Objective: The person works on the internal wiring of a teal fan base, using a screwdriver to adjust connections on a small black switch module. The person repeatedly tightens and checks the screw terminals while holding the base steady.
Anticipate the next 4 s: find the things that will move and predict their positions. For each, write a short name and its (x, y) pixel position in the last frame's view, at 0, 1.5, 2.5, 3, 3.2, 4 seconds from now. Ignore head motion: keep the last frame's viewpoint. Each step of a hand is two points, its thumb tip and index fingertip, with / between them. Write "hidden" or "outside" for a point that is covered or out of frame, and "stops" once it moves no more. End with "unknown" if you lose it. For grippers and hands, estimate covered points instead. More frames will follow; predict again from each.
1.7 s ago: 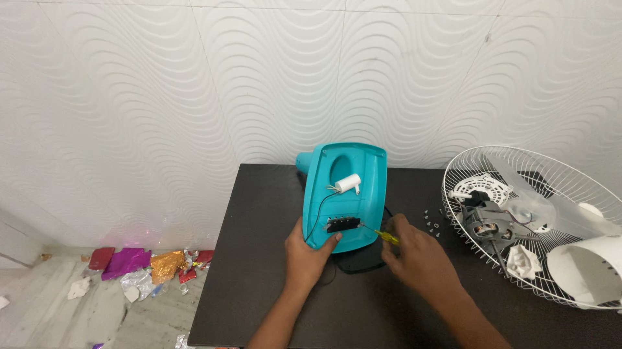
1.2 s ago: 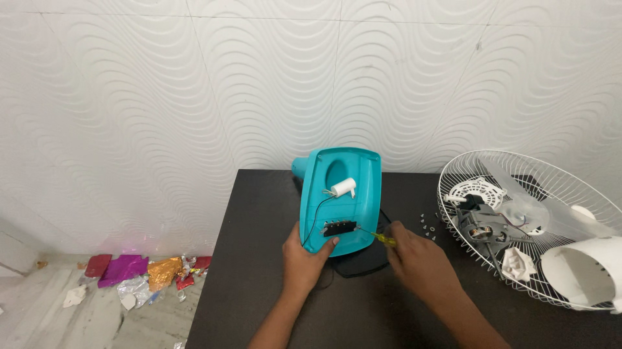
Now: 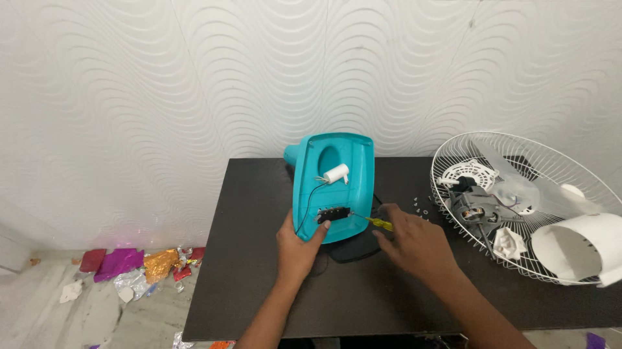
yellow-handled screwdriver: (378, 222) (368, 221) (363, 221) stops
right hand: (380, 230)/(388, 220) (369, 233)/(375, 226) (369, 237)/(372, 227) (373, 240)/(368, 222) stops

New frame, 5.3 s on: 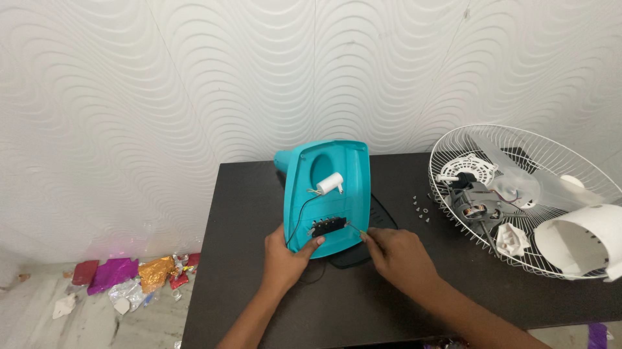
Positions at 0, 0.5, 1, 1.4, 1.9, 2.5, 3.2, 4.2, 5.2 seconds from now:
yellow-handled screwdriver: (364, 234) (381, 233) (433, 238) (417, 247) stops
small metal screw: (427, 220) (427, 220) (427, 220) (423, 217) (419, 213) (325, 237) (319, 234) stops
left hand: (322, 238)/(312, 227) (322, 234)/(310, 227) (321, 234)/(308, 219) (307, 228)/(299, 207) (302, 226)/(297, 204) (311, 231)/(307, 219) (313, 234)/(309, 221) stops
right hand: (363, 237)/(366, 234) (367, 230)/(366, 235) (419, 241)/(433, 239) (426, 218)/(432, 214) (418, 217)/(423, 214) (330, 244)/(327, 236) (323, 240)/(322, 233) (322, 238)/(319, 231) (321, 241)/(325, 234)

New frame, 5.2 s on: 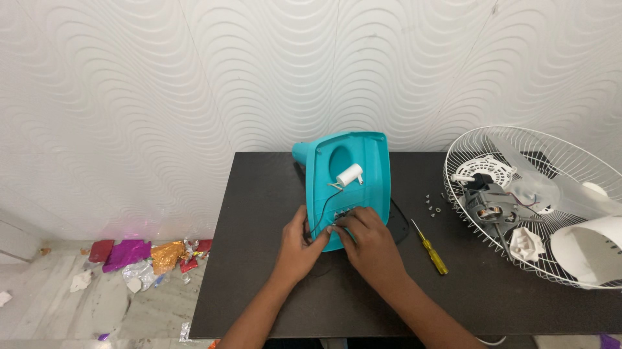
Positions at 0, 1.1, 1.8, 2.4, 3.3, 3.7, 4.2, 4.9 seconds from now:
yellow-handled screwdriver: (430, 248) (425, 243) (357, 252) (356, 248) (357, 239) (358, 237) (357, 237) (351, 231)
right hand: (335, 232)/(340, 225) (420, 247)/(435, 236) (354, 251)/(355, 235) (357, 248)/(359, 234) (356, 242)/(366, 233) stops

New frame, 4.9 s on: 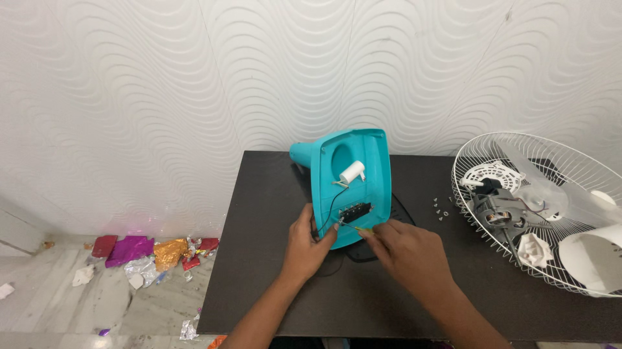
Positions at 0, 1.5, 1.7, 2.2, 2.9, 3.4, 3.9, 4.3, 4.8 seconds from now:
right hand: (364, 238)/(376, 234) (368, 245)/(376, 236) (361, 235)/(380, 239) (362, 245)/(370, 223) (355, 244)/(366, 239) (358, 250)/(359, 235) (366, 246)/(364, 235) (359, 238)/(370, 246) (361, 247)/(360, 228)

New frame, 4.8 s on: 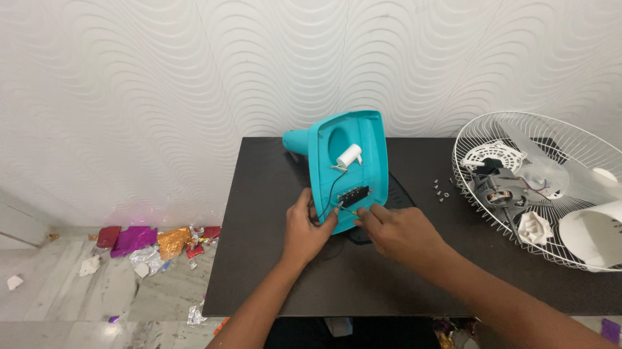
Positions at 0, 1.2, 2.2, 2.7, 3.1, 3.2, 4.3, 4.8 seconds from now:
teal fan base: (347, 170) (344, 171) (344, 171) (339, 173) stops
yellow-handled screwdriver: (360, 215) (360, 215) (362, 218) (400, 216) (394, 203) (393, 204) (390, 204) (362, 224)
left hand: (336, 209)/(325, 204) (335, 211)/(327, 202) (337, 211)/(330, 197) (322, 200)/(317, 187) (329, 203)/(321, 190) (329, 203)/(322, 190) (330, 202)/(325, 195) (322, 205)/(324, 197)
right hand: (361, 228)/(360, 210) (359, 216)/(367, 228) (358, 213)/(363, 234) (394, 215)/(392, 207) (387, 207)/(385, 198) (386, 206)/(386, 198) (383, 201)/(380, 198) (353, 228)/(351, 215)

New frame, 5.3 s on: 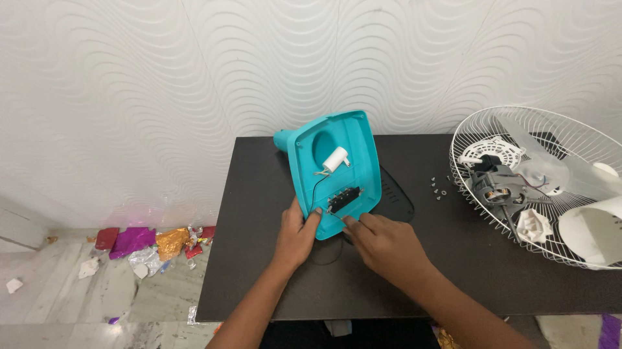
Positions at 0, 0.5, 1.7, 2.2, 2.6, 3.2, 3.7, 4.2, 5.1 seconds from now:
teal fan base: (332, 173) (333, 174) (325, 181) (321, 182) (318, 183) (318, 182) (317, 182) (325, 179) (327, 183)
yellow-handled screwdriver: (348, 222) (359, 225) (386, 186) (385, 187) (384, 188) (383, 187) (383, 187) (389, 186) (390, 188)
thin black wire: (313, 196) (313, 196) (330, 143) (323, 164) (290, 170) (300, 176) (318, 176) (341, 178) (338, 190)
left hand: (318, 208)/(320, 198) (319, 206)/(318, 195) (314, 179)/(309, 170) (310, 193)/(299, 188) (303, 192)/(286, 173) (315, 182)/(307, 187) (316, 203)/(305, 192) (321, 213)/(312, 198) (320, 188)/(302, 198)
right hand: (350, 235)/(346, 218) (352, 230)/(349, 218) (372, 192)/(375, 183) (370, 194)/(373, 184) (371, 194)/(373, 187) (370, 194)/(372, 186) (371, 195)/(373, 187) (374, 193)/(377, 187) (375, 196)/(378, 189)

